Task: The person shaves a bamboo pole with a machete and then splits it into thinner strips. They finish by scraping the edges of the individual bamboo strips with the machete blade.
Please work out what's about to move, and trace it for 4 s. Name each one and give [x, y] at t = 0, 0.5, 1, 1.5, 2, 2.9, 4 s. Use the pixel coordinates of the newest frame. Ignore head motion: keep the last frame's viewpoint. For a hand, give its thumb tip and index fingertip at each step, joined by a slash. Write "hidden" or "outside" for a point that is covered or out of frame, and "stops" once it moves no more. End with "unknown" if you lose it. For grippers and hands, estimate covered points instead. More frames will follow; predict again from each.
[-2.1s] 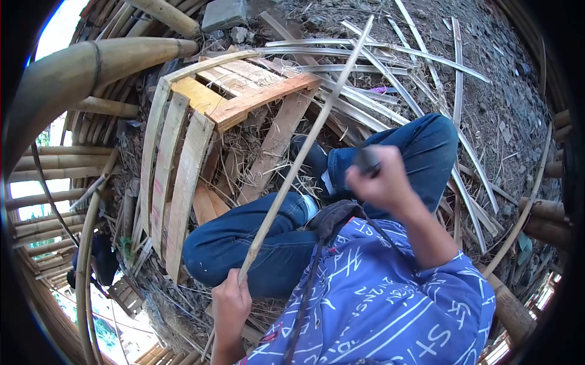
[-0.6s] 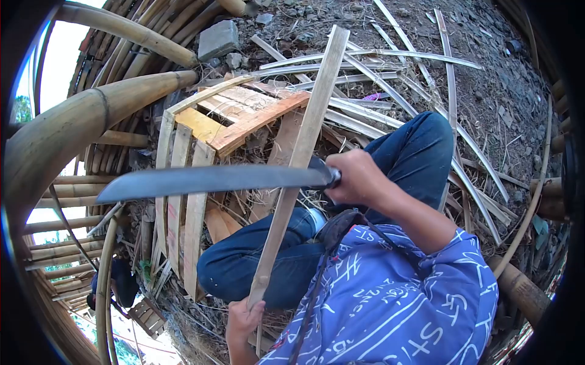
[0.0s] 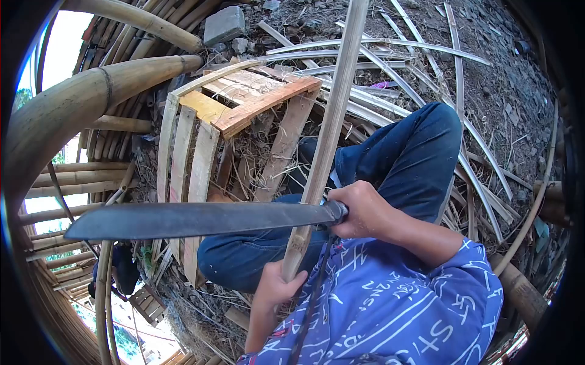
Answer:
machete: [224, 218] [269, 206] [270, 202] [301, 157] [290, 142] [318, 68] [387, 23]
long flat bamboo strip: [315, 187] [329, 184] [330, 183] [325, 186] [317, 182] [322, 192] [305, 201]
left hand: [304, 273]/[299, 266] [320, 266]/[316, 246] [324, 256]/[314, 245] [322, 257]/[311, 247] [314, 252]/[310, 252] [315, 270]/[304, 269] [295, 295]/[287, 289]
right hand: [333, 217]/[335, 209] [361, 192]/[362, 182] [360, 199]/[363, 191] [375, 148]/[378, 141] [374, 156]/[378, 151] [396, 96]/[400, 95] [395, 92]/[402, 103]

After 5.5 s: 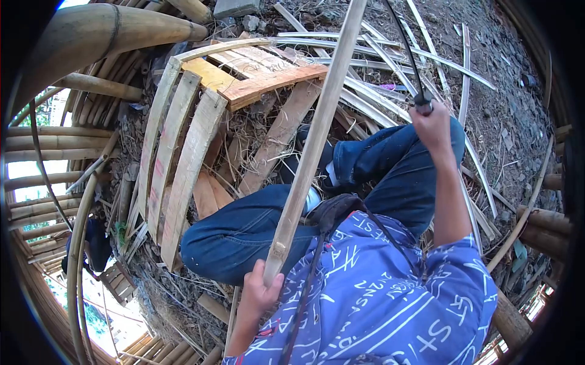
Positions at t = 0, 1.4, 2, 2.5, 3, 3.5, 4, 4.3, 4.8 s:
machete: [408, 50] [234, 201] [262, 205] [452, 55] [247, 176] [399, 48] [432, 45] [402, 47] [433, 50]
long flat bamboo strip: [297, 196] [326, 166] [324, 158] [269, 179] [321, 153] [306, 184] [295, 182] [276, 184] [257, 182]
left hand: [282, 271]/[271, 268] [303, 228]/[294, 211] [296, 233]/[289, 209] [269, 249]/[259, 250] [297, 226]/[287, 219] [279, 251]/[271, 247] [269, 254]/[261, 252] [249, 252]/[237, 257] [223, 260]/[204, 267]
right hand: [414, 106]/[419, 112] [349, 201]/[352, 189] [359, 179]/[366, 162] [446, 103]/[450, 108] [354, 193]/[358, 186] [406, 127]/[412, 127] [389, 136]/[400, 142] [373, 154]/[384, 159] [394, 147]/[405, 152]

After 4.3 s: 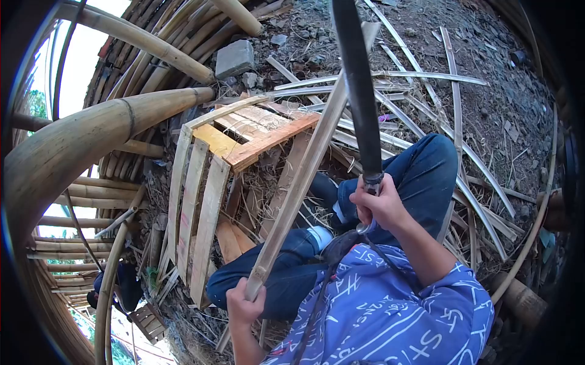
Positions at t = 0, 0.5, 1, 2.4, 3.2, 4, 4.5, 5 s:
machete: [360, 91] [387, 84] [327, 126] [342, 81] [318, 103] [256, 152] [269, 136] [264, 142]
long flat bamboo strip: [282, 228] [267, 228] [253, 216] [257, 232] [257, 242] [254, 238] [251, 228] [252, 227]
left hand: [262, 285]/[252, 290] [242, 294]/[225, 300] [231, 283]/[216, 290] [203, 304]/[195, 304] [204, 308]/[197, 306] [224, 289]/[215, 287] [231, 280]/[221, 279] [228, 275]/[219, 272]
right hand: [350, 195]/[361, 197] [367, 185]/[379, 187] [335, 227]/[346, 225] [366, 154]/[375, 148] [332, 191]/[335, 185] [310, 218]/[306, 206] [307, 209]/[299, 195] [312, 215]/[298, 196]

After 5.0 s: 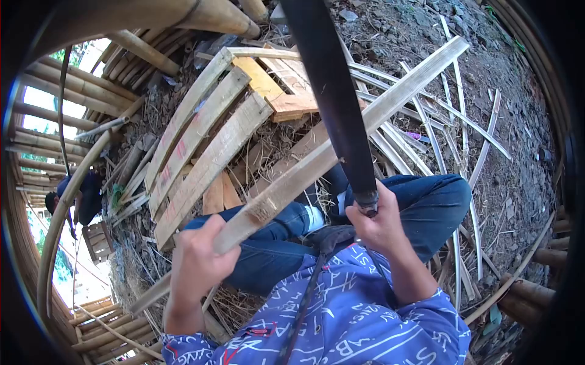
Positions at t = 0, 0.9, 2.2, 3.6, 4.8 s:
machete: [338, 105] [325, 106] [320, 111] [377, 128] [481, 131]
long flat bamboo strip: [283, 190] [287, 190] [297, 186] [288, 165] [279, 192]
left hand: [233, 238]/[223, 231] [242, 239]/[235, 232] [256, 228]/[250, 217] [259, 212]/[250, 208] [248, 225]/[227, 235]
right hand: [354, 203]/[348, 178] [344, 212]/[339, 187] [336, 220]/[333, 202] [332, 247]/[345, 239] [425, 192]/[435, 184]

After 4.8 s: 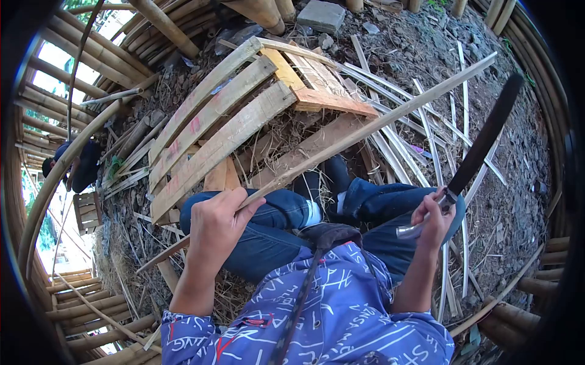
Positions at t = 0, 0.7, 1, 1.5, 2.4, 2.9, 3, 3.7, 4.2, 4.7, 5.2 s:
machete: [482, 144] [365, 125] [372, 122] [333, 139] [324, 149] [332, 150] [320, 152] [338, 147] [308, 163] [313, 166] [313, 167]
long flat bamboo strip: [297, 171] [293, 192] [287, 191] [285, 191] [287, 189] [283, 193] [282, 190] [285, 192] [289, 197] [296, 194] [295, 192]
left hand: [262, 198]/[239, 206] [252, 218]/[245, 215] [250, 215]/[244, 212] [253, 213]/[243, 215] [261, 210]/[250, 217] [261, 209]/[248, 217] [261, 207]/[248, 216] [261, 208]/[250, 214] [269, 211]/[257, 216] [278, 208]/[266, 214] [279, 206]/[265, 212]
right hand: [426, 194]/[435, 188] [373, 203]/[376, 188] [367, 198]/[371, 184] [343, 202]/[348, 193] [328, 214]/[331, 196] [329, 215]/[329, 203] [321, 222]/[321, 211] [333, 213]/[334, 198] [328, 231]/[326, 216] [326, 234]/[325, 217] [321, 240]/[322, 223]

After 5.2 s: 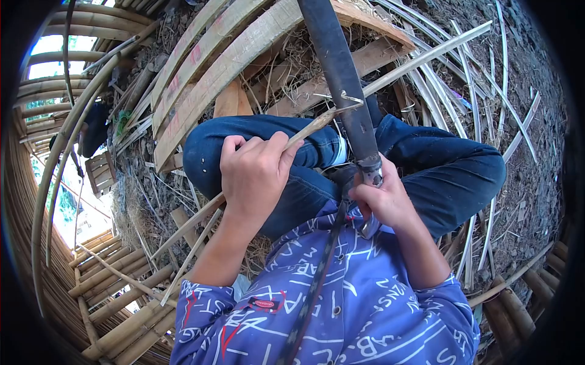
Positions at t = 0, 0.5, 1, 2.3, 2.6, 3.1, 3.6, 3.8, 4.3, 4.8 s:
machete: [346, 91] [341, 88] [337, 84] [388, 58] [375, 59] [370, 61] [359, 78] [462, 69] [519, 101] [525, 140]
long flat bamboo strip: [321, 121] [319, 121] [318, 123] [324, 130] [323, 132] [325, 134] [302, 97] [306, 114] [374, 133] [417, 153]
left hand: [299, 140]/[280, 149] [297, 138]/[279, 147] [295, 139]/[279, 149] [297, 147]/[282, 155] [299, 148]/[282, 155] [299, 150]/[283, 154] [279, 130]/[261, 139] [281, 135]/[262, 144] [351, 150]/[330, 154] [369, 187]/[353, 171]
right hand: [352, 189]/[355, 166] [353, 185]/[349, 157] [360, 171]/[357, 148] [342, 135]/[360, 121] [344, 136]/[361, 120] [347, 138]/[362, 125] [349, 171]/[358, 153] [415, 140]/[425, 129] [460, 132]/[469, 135] [463, 133]/[472, 139]

